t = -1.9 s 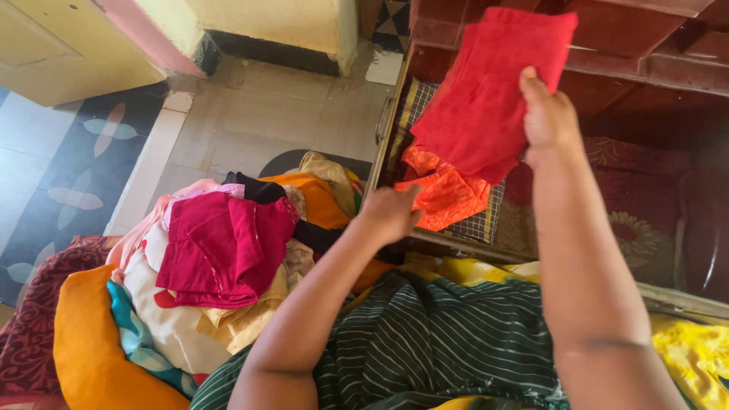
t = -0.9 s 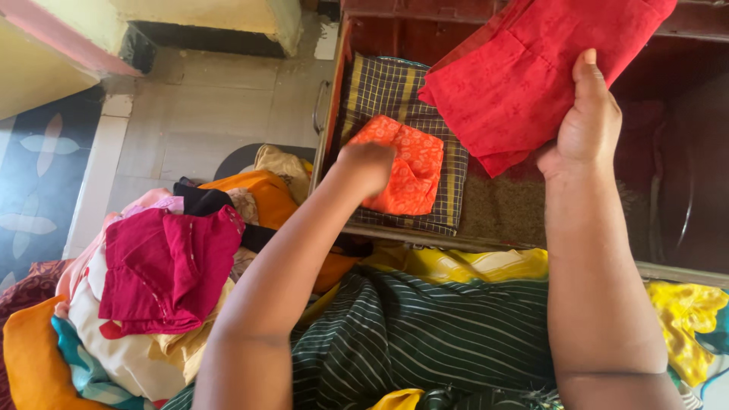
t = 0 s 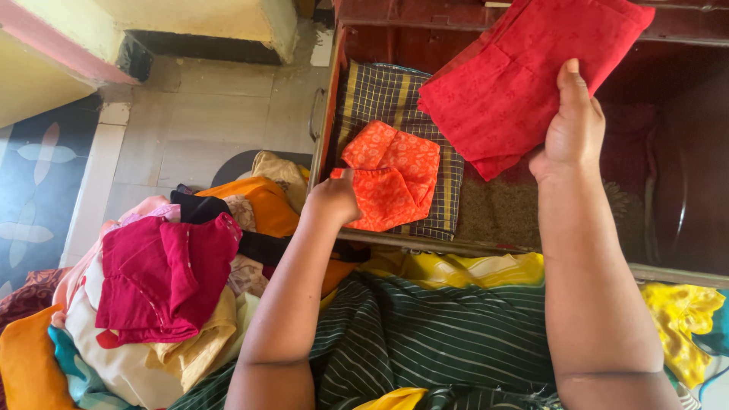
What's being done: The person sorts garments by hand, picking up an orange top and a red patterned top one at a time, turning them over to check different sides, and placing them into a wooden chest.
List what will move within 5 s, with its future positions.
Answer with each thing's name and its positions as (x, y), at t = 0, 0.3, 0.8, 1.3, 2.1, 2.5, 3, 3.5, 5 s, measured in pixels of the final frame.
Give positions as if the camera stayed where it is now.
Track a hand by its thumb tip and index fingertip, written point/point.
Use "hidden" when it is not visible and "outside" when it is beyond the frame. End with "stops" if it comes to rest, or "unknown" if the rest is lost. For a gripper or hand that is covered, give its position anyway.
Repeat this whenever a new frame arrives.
red patterned top: (526, 82) (527, 83) (471, 105) (390, 177) (361, 214) stops
orange floral top: (393, 177) (393, 177) (333, 156) (262, 268) (317, 281) (314, 271) (303, 260) (323, 244) (388, 228)
left hand: (356, 213)/(349, 174) (343, 201)/(347, 182) (247, 126)/(254, 92) (193, 225)/(215, 201) (233, 269)/(224, 242) (237, 265)/(238, 248) (246, 253)/(192, 260) (214, 228)/(199, 222) (278, 214)/(331, 155)
right hand: (578, 61)/(558, 55) (564, 68)/(552, 59) (485, 99)/(496, 88) (413, 200)/(396, 179) (389, 205)/(376, 181) (400, 226)/(381, 213) (396, 221)/(402, 204) (429, 169)/(432, 152) (384, 180)/(378, 171)

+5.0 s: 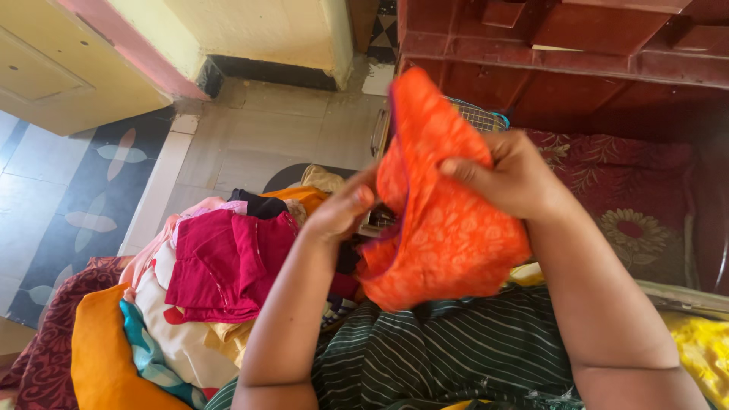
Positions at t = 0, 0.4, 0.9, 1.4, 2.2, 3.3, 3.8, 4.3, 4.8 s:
orange floral top: (444, 211) (441, 201) (458, 138) (438, 181) (421, 185) (399, 173) stops
magenta blouse: (228, 262) (228, 262) (228, 262) (228, 262) (208, 263) (387, 198) (374, 232) (366, 230) (365, 219)
left hand: (356, 188)/(395, 150) (412, 195)/(416, 188) (339, 143)/(366, 124) (274, 135)/(275, 120) (237, 216)/(221, 216) (369, 237)/(371, 231) (360, 193)/(358, 180) (343, 202)/(335, 190) (159, 176)/(161, 163)
right hand: (446, 167)/(438, 162) (457, 133)/(480, 87) (463, 139)/(481, 120) (432, 224)/(425, 191) (424, 207)/(411, 160) (406, 179)/(382, 170) (413, 209)/(366, 182) (382, 210)/(366, 203) (527, 118)/(517, 113)

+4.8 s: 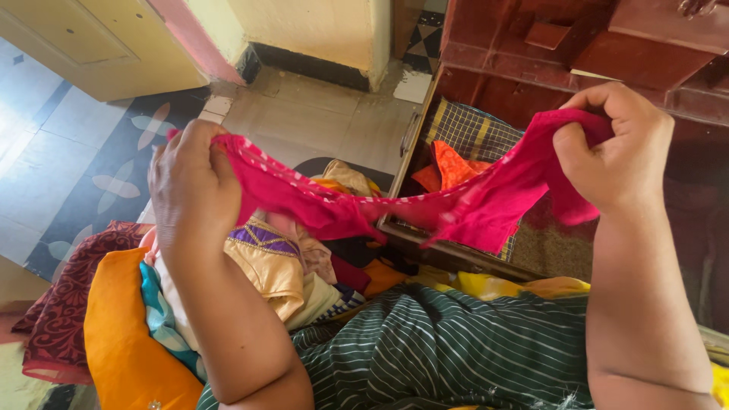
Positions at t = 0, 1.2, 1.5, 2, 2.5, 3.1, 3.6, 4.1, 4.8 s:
magenta blouse: (416, 205) (415, 193) (422, 188) (465, 223) (427, 220) (384, 200) (379, 198) (381, 196) (405, 188)
left hand: (219, 145)/(222, 133) (298, 127)/(289, 125) (305, 130)/(305, 130) (431, 197)/(431, 169) (386, 186)/(381, 178) (324, 164)/(317, 167) (330, 160)/(321, 163) (328, 148)/(319, 153) (347, 165)/(348, 139)
right hand: (582, 124)/(573, 119) (535, 134)/(553, 136) (523, 137)/(542, 142) (479, 186)/(475, 181) (477, 195)/(476, 171) (510, 158)/(495, 162) (509, 150)/(495, 152) (500, 164)/(491, 129) (529, 144)/(531, 119)

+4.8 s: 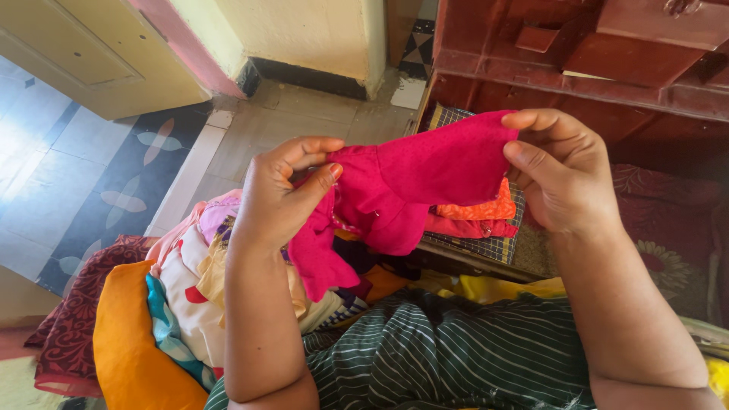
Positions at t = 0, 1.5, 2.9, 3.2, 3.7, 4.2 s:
magenta blouse: (387, 191) (408, 238) (365, 220) (366, 220) (411, 253) (377, 226)
left hand: (338, 172)/(338, 147) (381, 182)/(352, 193) (281, 146)/(264, 173) (283, 144)/(266, 170) (422, 207)/(409, 191) (354, 163)/(353, 168)
right hand: (511, 147)/(511, 123) (421, 260)/(425, 225) (440, 190)/(425, 189) (443, 187)/(427, 185) (438, 200)/(423, 198) (420, 229)/(415, 220)

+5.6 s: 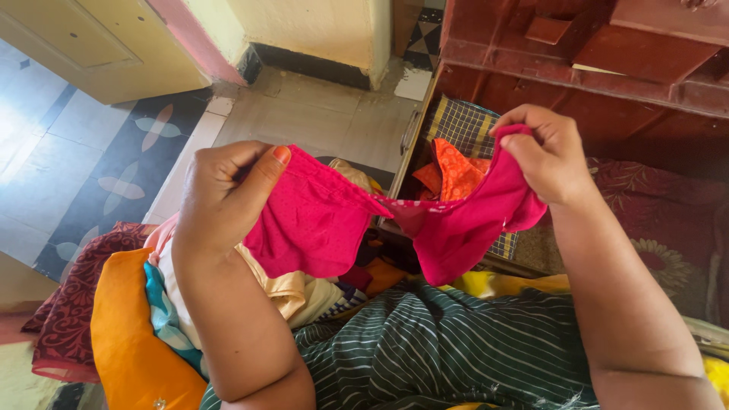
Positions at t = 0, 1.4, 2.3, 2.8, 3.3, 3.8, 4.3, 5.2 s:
orange floral top: (456, 172) (463, 180) (420, 153) (387, 206) (380, 192) (394, 186) (394, 227) (390, 237)
magenta blouse: (393, 216) (353, 205) (394, 261) (421, 272) (391, 270) (361, 269) (373, 235) (375, 241)
left hand: (285, 156)/(282, 170) (344, 201)/(331, 194) (418, 200)/(427, 193) (411, 189)/(420, 179) (399, 182)/(407, 170) (404, 180)/(411, 166) (424, 244)/(434, 230) (422, 261)/(432, 245)
right hand: (505, 140)/(493, 135) (464, 197)/(481, 168) (419, 217)/(406, 195) (419, 217)/(405, 193) (430, 172)/(439, 156) (434, 177)/(429, 174) (363, 341)/(366, 326) (354, 348)/(346, 328)

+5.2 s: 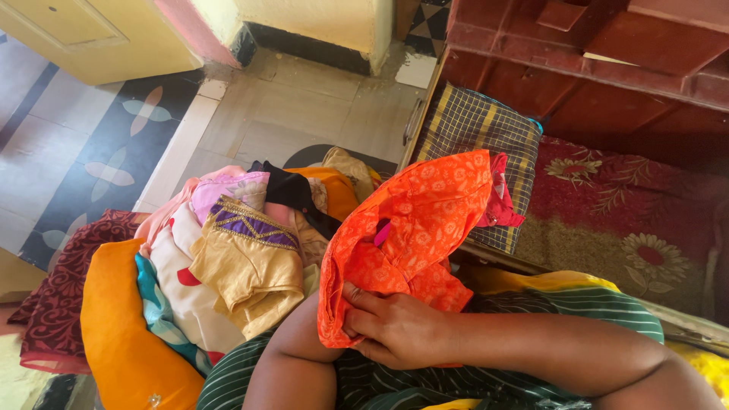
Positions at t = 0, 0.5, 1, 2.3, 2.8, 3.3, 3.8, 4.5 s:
red patterned top: (499, 198) (499, 198) (499, 198) (499, 198) (499, 198) (499, 198) (452, 195) (411, 148)
orange floral top: (404, 233) (407, 233) (408, 233) (436, 188) (461, 163) (589, 61) (529, 121) (529, 121)
magenta blouse: (382, 233) (383, 234) (382, 233) hidden (366, 234) (351, 195) (363, 198) (381, 253)
left hand: (431, 256)/(441, 239) (430, 254)/(441, 236) (428, 254)/(439, 233) (391, 182)/(387, 163) (364, 163)/(364, 136) (347, 137)/(348, 122) (367, 153)/(371, 133) (431, 191)/(443, 172)
right hand: (360, 347)/(353, 326) (361, 347)/(354, 327) (362, 345)/(355, 327) (483, 134)/(471, 126) (494, 120)/(482, 113) (582, 85)/(590, 69) (461, 207)/(451, 175) (420, 237)/(406, 197)

